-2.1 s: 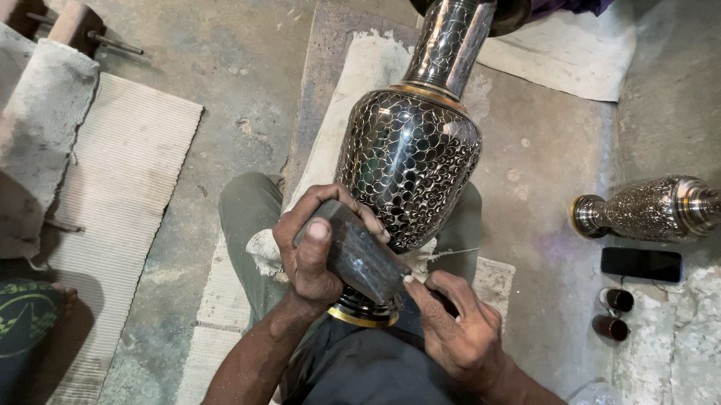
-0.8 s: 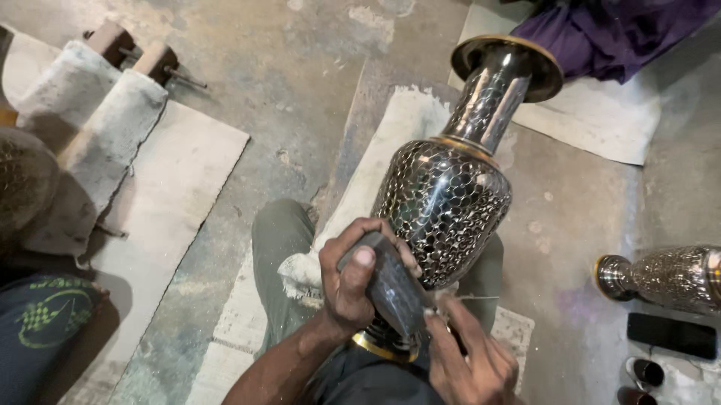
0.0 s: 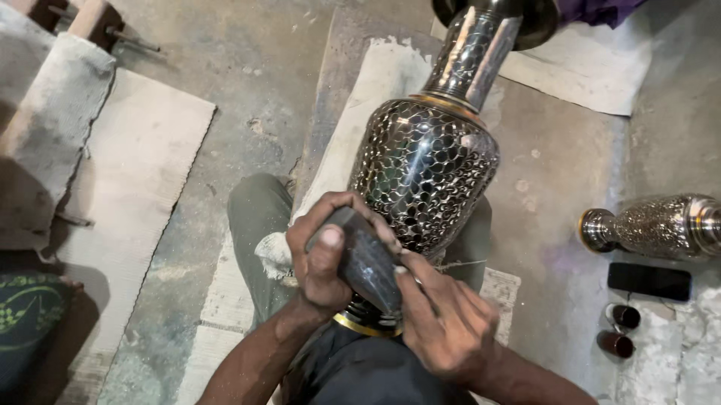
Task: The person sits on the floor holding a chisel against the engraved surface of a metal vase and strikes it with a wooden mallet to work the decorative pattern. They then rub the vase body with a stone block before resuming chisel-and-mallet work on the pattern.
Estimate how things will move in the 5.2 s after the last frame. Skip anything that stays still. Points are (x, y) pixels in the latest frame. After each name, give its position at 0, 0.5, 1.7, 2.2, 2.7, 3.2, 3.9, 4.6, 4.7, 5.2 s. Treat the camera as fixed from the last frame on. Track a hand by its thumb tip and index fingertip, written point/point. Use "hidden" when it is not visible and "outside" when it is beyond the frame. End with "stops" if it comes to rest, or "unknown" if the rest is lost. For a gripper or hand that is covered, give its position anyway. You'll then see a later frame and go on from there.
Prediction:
small wooden-handled chisel: (422, 291) (435, 297) (446, 293) (438, 283) (439, 294) (432, 286) (440, 295) (435, 287) (441, 295) (430, 276)
left hand: (334, 227)/(368, 210) (339, 227)/(372, 210) (345, 223)/(379, 199) (339, 223)/(374, 204) (335, 225)/(370, 206) (331, 222)/(363, 205) (336, 218)/(368, 201) (330, 219)/(363, 202) (331, 217)/(364, 200) (330, 213)/(364, 195)
right hand: (417, 298)/(411, 280) (427, 294)/(421, 279) (439, 289)/(428, 276) (427, 292)/(421, 276) (426, 290)/(419, 272) (417, 292)/(410, 269) (423, 289)/(418, 277) (424, 289)/(417, 272) (424, 292)/(417, 278) (417, 284)/(414, 266)

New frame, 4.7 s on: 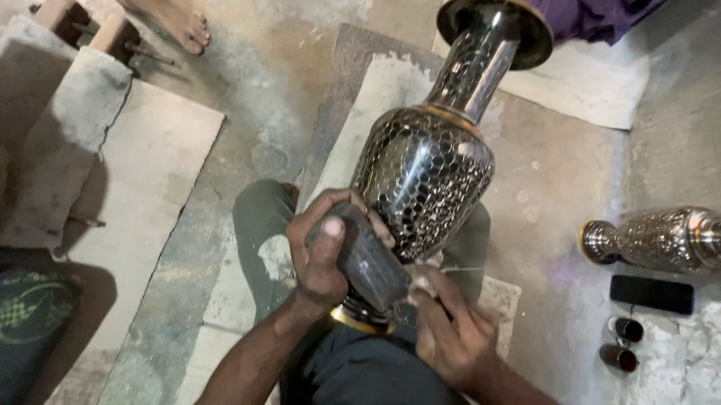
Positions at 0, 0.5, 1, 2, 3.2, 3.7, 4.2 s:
dark grey sharpening stone block: (365, 256) (362, 257) (357, 256) (359, 256) (359, 255) (359, 256) (146, 267)
small wooden-handled chisel: (437, 300) (427, 282) (421, 283) (426, 295) (429, 299) (422, 287) hidden
left hand: (330, 220)/(363, 206) (330, 217)/(363, 201) (320, 219)/(355, 205) (319, 221)/(354, 209) (322, 221)/(354, 209) (315, 217)/(352, 205) (30, 264)/(87, 230)
right hand: (420, 297)/(413, 283) (414, 290)/(411, 271) (414, 288)/(406, 272) (416, 300)/(409, 279) (416, 298)/(407, 281) (411, 291)/(403, 272) (485, 296)/(489, 288)

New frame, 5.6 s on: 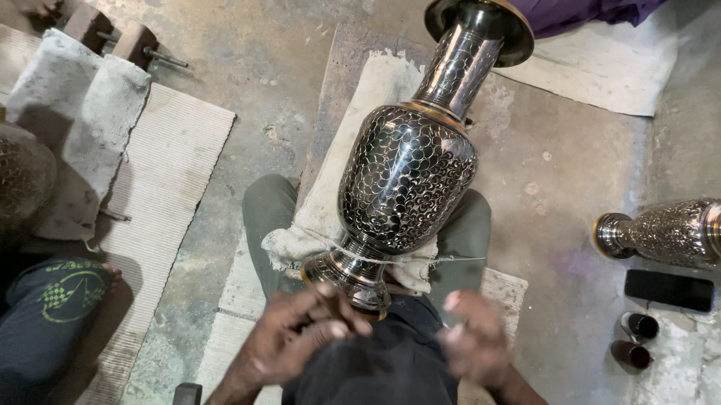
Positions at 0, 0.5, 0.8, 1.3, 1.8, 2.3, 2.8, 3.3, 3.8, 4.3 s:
small wooden-handled chisel: (336, 308) (328, 158) (405, 121) (456, 160) (454, 159) (446, 131) (456, 144) (455, 136) stops
long wooden stick mallet: hidden (468, 336) (521, 325) (663, 272) (565, 203) (530, 211) (660, 143) (586, 133) (548, 145) (567, 132)
left hand: (343, 328)/(345, 327) (350, 180)/(343, 178) (414, 155)/(405, 137) (425, 172)/(466, 150) (431, 175)/(465, 148) (441, 162)/(461, 132) (440, 164)/(460, 132) (426, 157)/(456, 122) (411, 147)/(460, 113) (424, 156)/(457, 128)
right hand: (438, 325)/(448, 320) (450, 369)/(451, 377) (526, 335)/(512, 341) (584, 269)/(600, 269) (557, 227)/(575, 216) (583, 216)/(600, 213) (560, 212)/(576, 221) (565, 191)/(583, 184) (559, 185)/(573, 175) (554, 192)/(564, 186)

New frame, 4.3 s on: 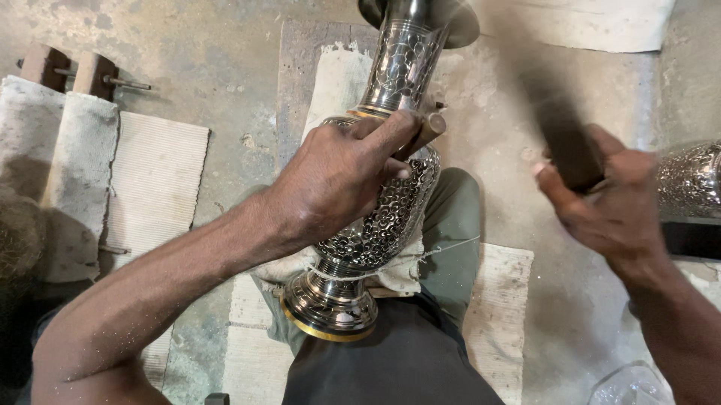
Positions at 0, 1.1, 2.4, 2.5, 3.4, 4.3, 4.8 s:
small wooden-handled chisel: (418, 136) (426, 164) (424, 176) (441, 175) (444, 183) (425, 196) (422, 190)
long wooden stick mallet: (546, 104) (503, 160) (512, 193) (643, 186) (550, 187) (666, 277) (533, 225)
left hand: (389, 161)/(415, 129) (405, 173)/(424, 147) (405, 176)/(439, 162) (411, 176)/(443, 161) (412, 171)/(457, 167) (399, 183)/(441, 181) (389, 182)/(433, 180)
right hand: (540, 170)/(551, 161) (530, 195)/(543, 186) (526, 223)/(546, 219) (524, 218)/(542, 217) (522, 219)/(535, 212) (536, 248)/(555, 244) (530, 239)/(547, 228)

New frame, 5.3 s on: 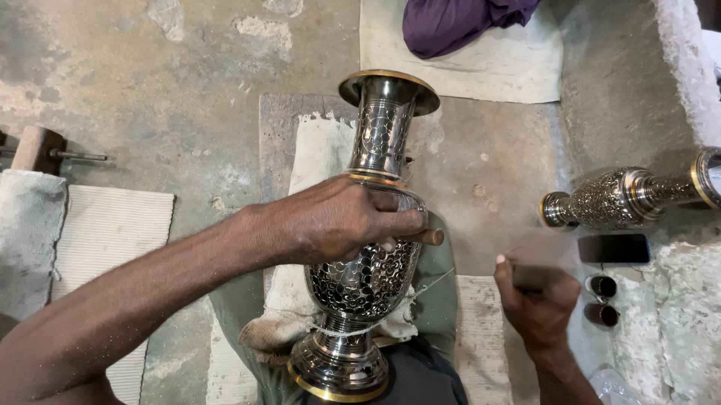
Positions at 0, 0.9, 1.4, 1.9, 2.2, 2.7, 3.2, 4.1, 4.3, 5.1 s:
small wooden-handled chisel: (418, 236) (423, 241) (416, 241) (379, 182) (362, 175) (415, 215) (415, 219) (420, 219) (421, 221) (423, 213)
long wooden stick mallet: (539, 261) (546, 263) (497, 265) (525, 231) (593, 194) (609, 205) (606, 229) (623, 239) (618, 233) (626, 235)
left hand: (396, 224)/(425, 224) (396, 227)/(433, 231) (389, 228)/(423, 230) (367, 195)/(388, 190) (374, 201)/(369, 181) (391, 220)/(431, 203) (378, 215)/(421, 205) (398, 226)/(421, 212) (397, 226)/(423, 211) (389, 216)/(417, 206)
right hand: (500, 261)/(512, 254) (501, 264)/(519, 251) (518, 262)/(529, 254) (499, 266)/(513, 256) (501, 257)/(511, 234) (505, 242)/(519, 234) (515, 241)/(529, 231) (520, 241)/(532, 237) (518, 243)/(534, 233) (518, 247)/(529, 241)

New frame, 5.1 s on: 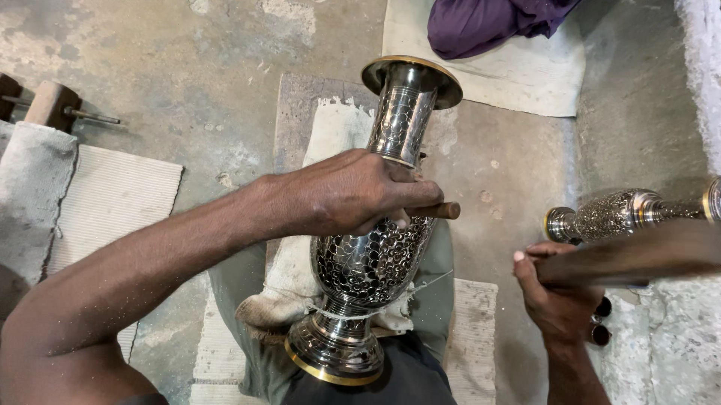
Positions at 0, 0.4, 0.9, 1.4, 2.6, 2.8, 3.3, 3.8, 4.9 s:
small wooden-handled chisel: (433, 210) (436, 209) (440, 211) (440, 207) (419, 191) (420, 198) (413, 202) (418, 184) (443, 219)
long wooden stick mallet: (631, 255) (628, 245) (594, 249) (516, 233) (509, 219) (611, 218) (509, 227) (532, 187) (562, 252)
left hand: (398, 209)/(427, 202) (407, 206)/(444, 199) (419, 209)/(452, 201) (414, 204)/(450, 196) (388, 191)/(416, 188) (394, 200)/(426, 191) (393, 214)/(418, 196) (405, 199)/(405, 188) (424, 213)/(452, 206)
right hand: (521, 257)/(533, 251) (529, 253)/(548, 244) (518, 253)/(536, 248) (523, 256)/(540, 252) (536, 243)/(558, 233) (531, 245)/(546, 241) (512, 245)/(529, 239) (493, 257)/(506, 248) (499, 269)/(515, 262)

